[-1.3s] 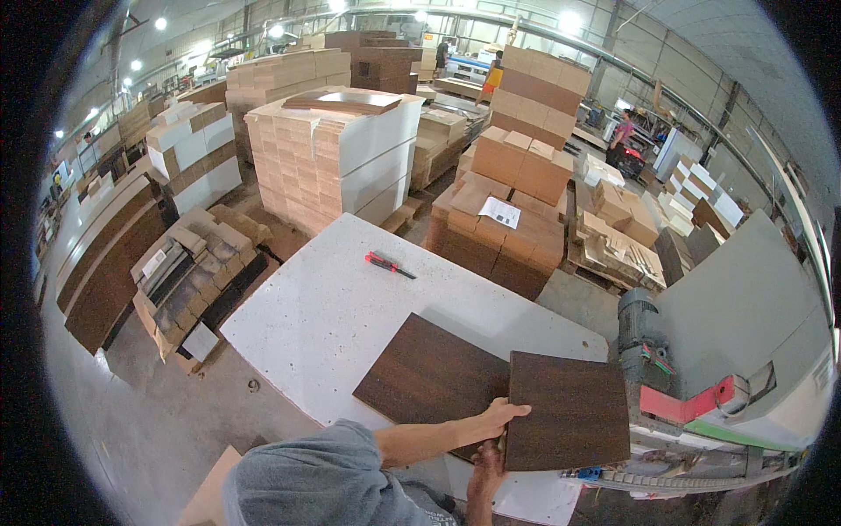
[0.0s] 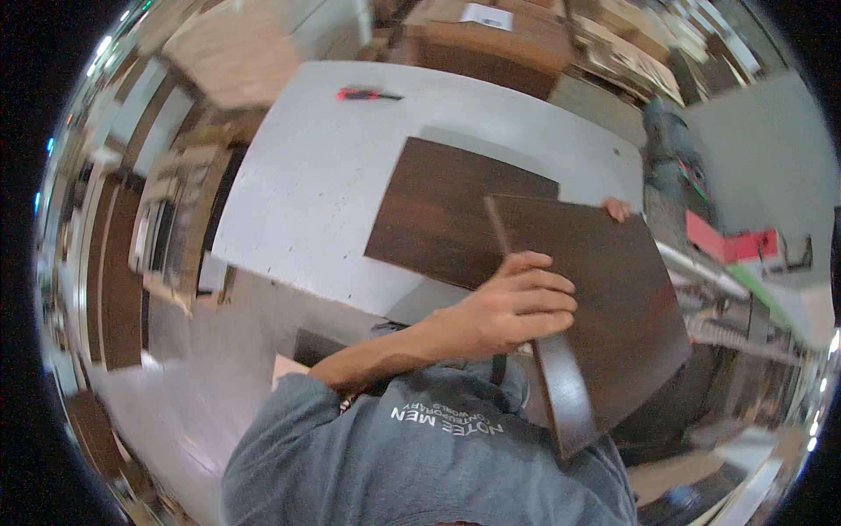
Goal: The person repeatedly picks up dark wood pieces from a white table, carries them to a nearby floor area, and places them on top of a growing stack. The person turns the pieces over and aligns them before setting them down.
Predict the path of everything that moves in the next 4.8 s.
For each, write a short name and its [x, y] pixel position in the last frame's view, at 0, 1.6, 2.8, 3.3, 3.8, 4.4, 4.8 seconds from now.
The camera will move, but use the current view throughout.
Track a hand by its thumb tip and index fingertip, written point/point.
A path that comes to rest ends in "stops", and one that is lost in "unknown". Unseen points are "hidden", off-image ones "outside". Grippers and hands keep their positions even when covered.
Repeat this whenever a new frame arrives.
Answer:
stack of dark wood panels: [447, 210] [447, 210] [447, 210] [447, 210] [453, 216] [394, 303] [381, 321]
dark wood panel: [591, 316] [461, 219] [459, 222] hidden hidden hidden hidden
dark wood panel: hidden [721, 285] [610, 240] [473, 228] [455, 216] hidden hidden
left hand: [547, 331]/[568, 321] [387, 208]/[379, 201] [544, 228]/[535, 224] [421, 215]/[418, 217] [400, 215]/[379, 201] [343, 331]/[346, 326] [340, 356]/[335, 348]
right hand: [618, 250]/[603, 237] [515, 277]/[539, 267] [557, 289]/[555, 281] [587, 282]/[585, 280] [528, 241]/[551, 231] [465, 270]/[476, 248] [437, 257]/[443, 232]

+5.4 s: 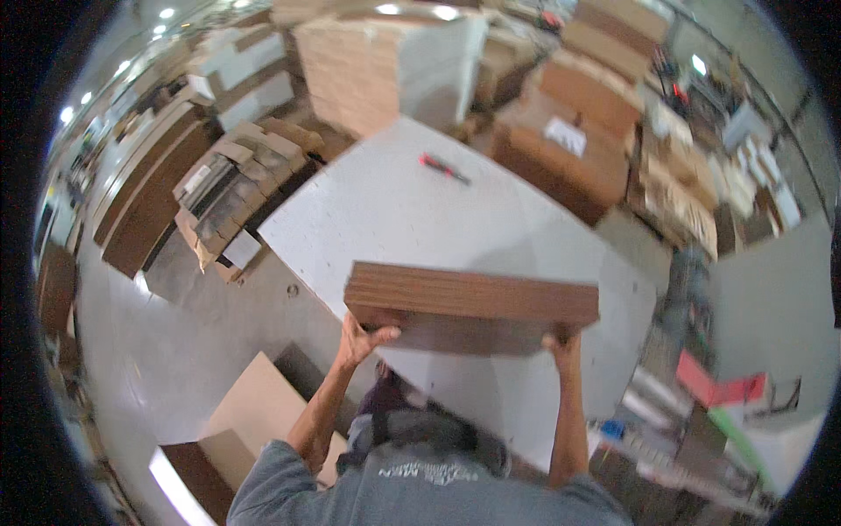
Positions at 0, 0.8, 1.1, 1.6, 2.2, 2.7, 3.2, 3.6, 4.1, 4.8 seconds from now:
stack of dark wood panels: [470, 306] [472, 324] [464, 322] [335, 372] [309, 463] [341, 525] outside outside outside outside
left hand: [395, 334]/[378, 304] [407, 353]/[376, 305] [407, 354]/[372, 317] [305, 385]/[289, 375] [310, 499]/[309, 504] outside outside outside outside outside
right hand: [541, 338]/[554, 310] [565, 341]/[571, 325] [531, 324]/[540, 314] [409, 325]/[438, 304] [289, 374]/[301, 364] [307, 454]/[315, 435] [306, 504]/[317, 487] [293, 524]/[303, 507] outside outside

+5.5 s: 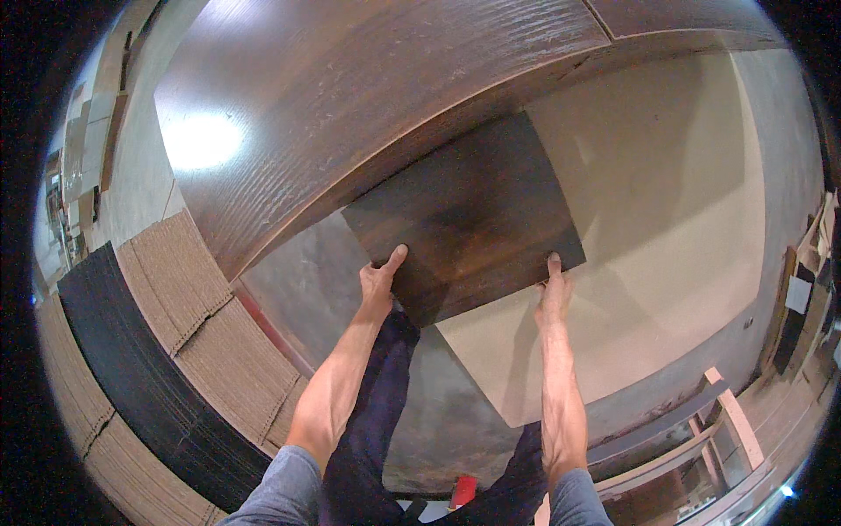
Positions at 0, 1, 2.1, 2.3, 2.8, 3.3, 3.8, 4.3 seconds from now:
stack of dark wood panels: [467, 217] [474, 215] [486, 213] [486, 221] [475, 203] [510, 190] [478, 208] [461, 206]
left hand: [402, 250]/[400, 251] [398, 237]/[390, 235] [406, 230]/[404, 232] [410, 229]/[405, 228] [423, 263]/[394, 266] [445, 265]/[418, 254] [418, 272]/[403, 264] [505, 461]/[500, 452]
right hand: [558, 255]/[551, 254] [561, 193]/[564, 184] [565, 183]/[568, 176] [566, 181]/[567, 180] [633, 234]/[626, 245] [567, 244]/[558, 235] [536, 290]/[534, 279] [575, 487]/[570, 474]

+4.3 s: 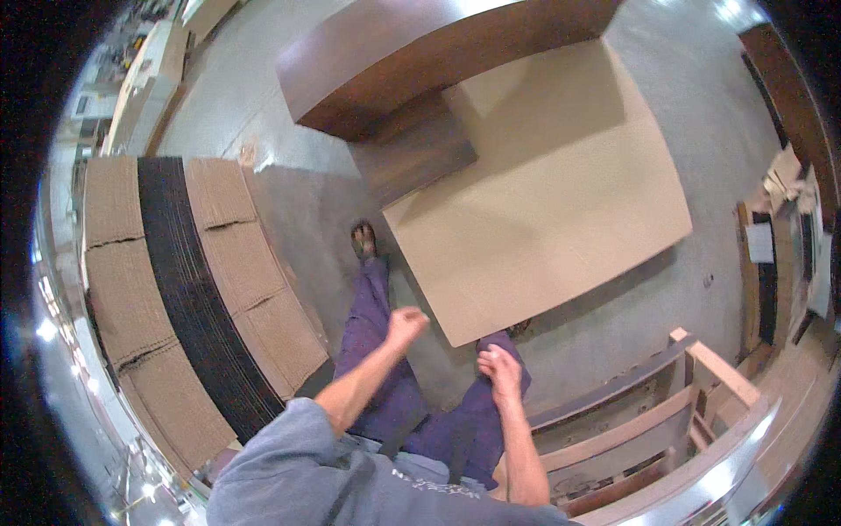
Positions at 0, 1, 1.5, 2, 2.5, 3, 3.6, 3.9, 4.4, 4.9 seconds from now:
left hand: [427, 321]/[425, 318] [394, 366]/[393, 369] outside outside unknown
right hand: [494, 355]/[491, 348] outside outside outside outside outside outside outside outside outside

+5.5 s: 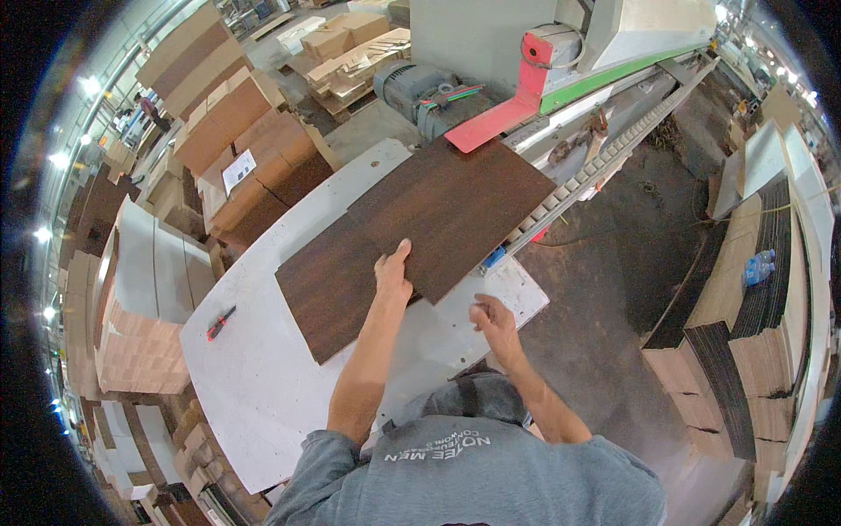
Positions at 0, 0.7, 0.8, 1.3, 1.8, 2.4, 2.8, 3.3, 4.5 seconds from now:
second stack of dark wood panels: [335, 289] [335, 289] [335, 289] [335, 289] [335, 289] [335, 289] [352, 275] [349, 275] [342, 299]
dark wood panel: [449, 210] [242, 348] [235, 345] [330, 388] [330, 369] [296, 315] [331, 283] [335, 284] [342, 299]
dark wood panel: hidden hidden hidden hidden hidden [500, 141] [500, 141] [500, 141] [444, 187]
left hand: [406, 241]/[403, 246] [307, 353]/[301, 345] [306, 361]/[294, 351] [320, 388]/[304, 379] [324, 390]/[302, 380] [280, 343]/[273, 341] [305, 312]/[296, 314] [317, 316]/[307, 322] [387, 268]/[389, 268]
right hand: [475, 311]/[477, 299] [462, 229]/[442, 224] [446, 225]/[424, 221] [413, 194]/[395, 194] [406, 186]/[390, 188] [439, 284]/[435, 277] [446, 270]/[456, 252] [423, 261]/[435, 244] [519, 189]/[531, 173]

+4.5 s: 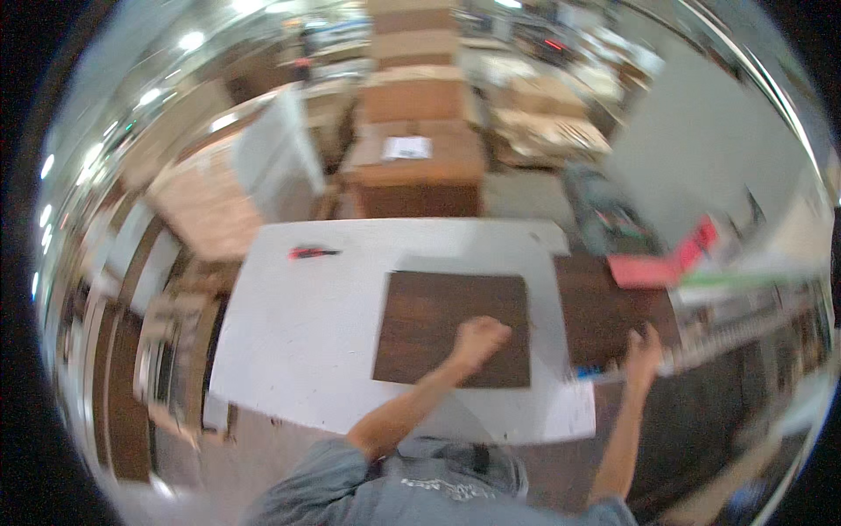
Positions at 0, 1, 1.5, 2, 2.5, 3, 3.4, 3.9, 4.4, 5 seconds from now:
second stack of dark wood panels: [453, 329] [461, 331] [441, 351] [391, 429] [403, 407] [421, 374] [424, 368] [420, 365] [451, 500] outside
dark wood panel: [615, 313] [442, 343] hidden hidden hidden hidden hidden hidden hidden hidden
left hand: [508, 333]/[506, 333] [411, 324]/[389, 311] [398, 361]/[384, 359] [340, 446]/[346, 447] [354, 445]/[335, 432] [388, 420]/[324, 394] [393, 425]/[340, 401] [395, 430]/[354, 417] outside outside
right hand: [636, 339]/[650, 331] [532, 356]/[551, 350] [509, 353]/[521, 337] [448, 390]/[457, 368] [464, 345]/[466, 320] [510, 337]/[505, 311] [514, 325]/[508, 305] [498, 334]/[499, 315] [490, 417]/[499, 390] [445, 523]/[444, 500]

